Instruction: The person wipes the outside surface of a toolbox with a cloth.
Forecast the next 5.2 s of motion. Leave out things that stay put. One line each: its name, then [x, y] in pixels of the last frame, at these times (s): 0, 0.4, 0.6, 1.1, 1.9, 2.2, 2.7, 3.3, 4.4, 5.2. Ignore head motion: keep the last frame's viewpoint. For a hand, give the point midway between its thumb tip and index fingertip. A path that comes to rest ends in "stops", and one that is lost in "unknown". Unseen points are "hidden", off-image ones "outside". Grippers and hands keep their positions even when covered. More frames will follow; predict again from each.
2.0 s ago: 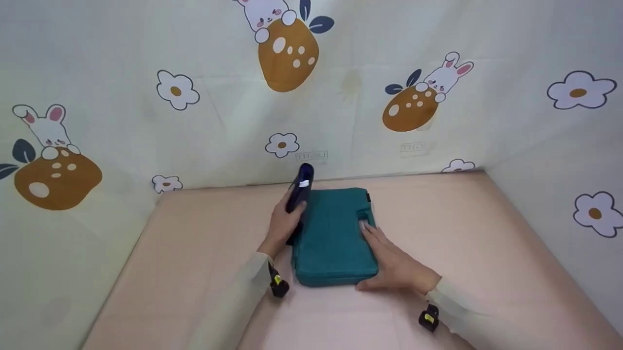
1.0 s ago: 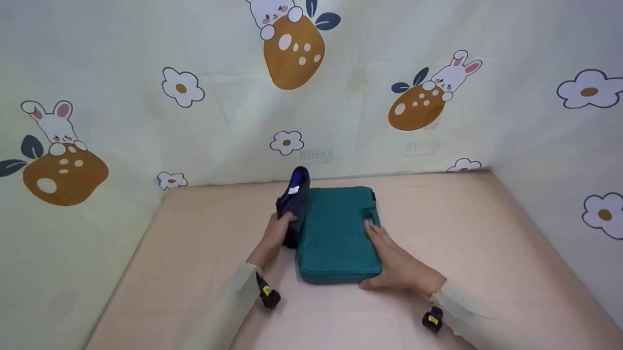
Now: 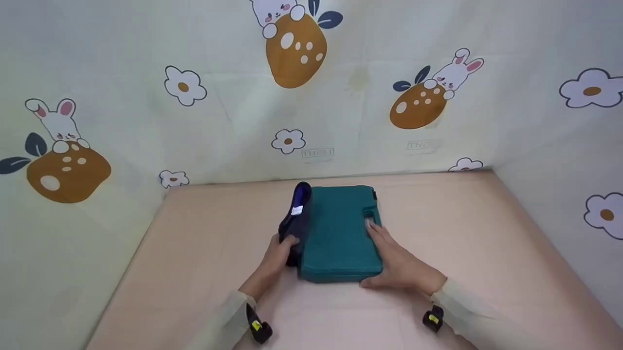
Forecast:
folded dark gray and blue cloth: [296, 223] [295, 230] [295, 232] [295, 232] [301, 215] [321, 203] [363, 218] [374, 228] [413, 251] [418, 247]
left hand: [287, 238] [285, 246] [285, 248] [285, 248] [298, 219] [323, 209] [358, 210] [354, 203] [383, 208] [376, 200]

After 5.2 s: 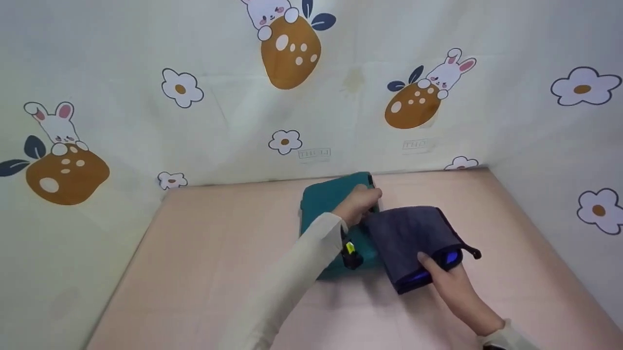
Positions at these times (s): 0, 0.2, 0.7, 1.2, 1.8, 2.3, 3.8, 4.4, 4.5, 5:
teal toolbox: [340, 225] [344, 216] [335, 223] [339, 234] [350, 236] stops
folded dark gray and blue cloth: [414, 245] [421, 238] [418, 235] [408, 235] [388, 210] [388, 199] [330, 197] [332, 197] [332, 197] [347, 196]
left hand: [372, 199] [362, 186] [323, 183] [305, 209] [311, 225] [334, 253] [326, 254] [324, 255] unknown
right hand: [423, 247] [429, 239] [424, 237] [414, 236] [387, 216] [387, 204] [319, 206] [320, 206] [320, 206] [336, 206]

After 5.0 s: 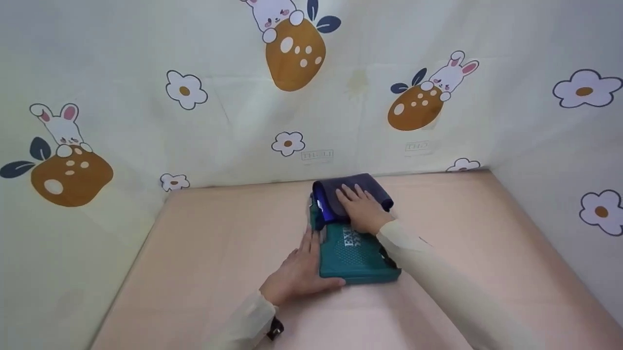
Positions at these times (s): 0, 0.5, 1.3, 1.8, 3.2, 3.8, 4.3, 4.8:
folded dark gray and blue cloth: [350, 197] [369, 198] [378, 207] [376, 212] [336, 213] [332, 219] [332, 223] [334, 228]
right hand: [339, 207] [358, 202] [369, 213] [365, 219] [321, 230] [318, 239] [322, 242] [332, 244]

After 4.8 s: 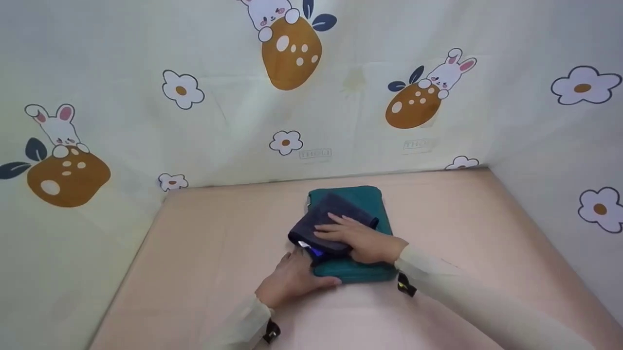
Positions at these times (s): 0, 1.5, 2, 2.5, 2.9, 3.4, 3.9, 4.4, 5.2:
folded dark gray and blue cloth: [332, 227] [370, 223] [376, 230] [380, 240] [377, 242] [361, 246] [350, 249] [344, 252] [370, 252]
right hand: [330, 243] [365, 236] [368, 243] [366, 254] [362, 258] [343, 264] [332, 267] [333, 270] [374, 265]

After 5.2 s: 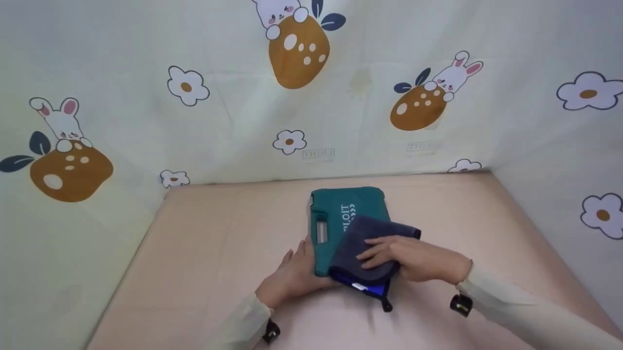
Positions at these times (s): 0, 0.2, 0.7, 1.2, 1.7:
folded dark gray and blue cloth: [374, 254] [379, 246] [411, 218] [436, 223] [436, 222]
right hand: [377, 266] [382, 256] [408, 230] [421, 233] unknown

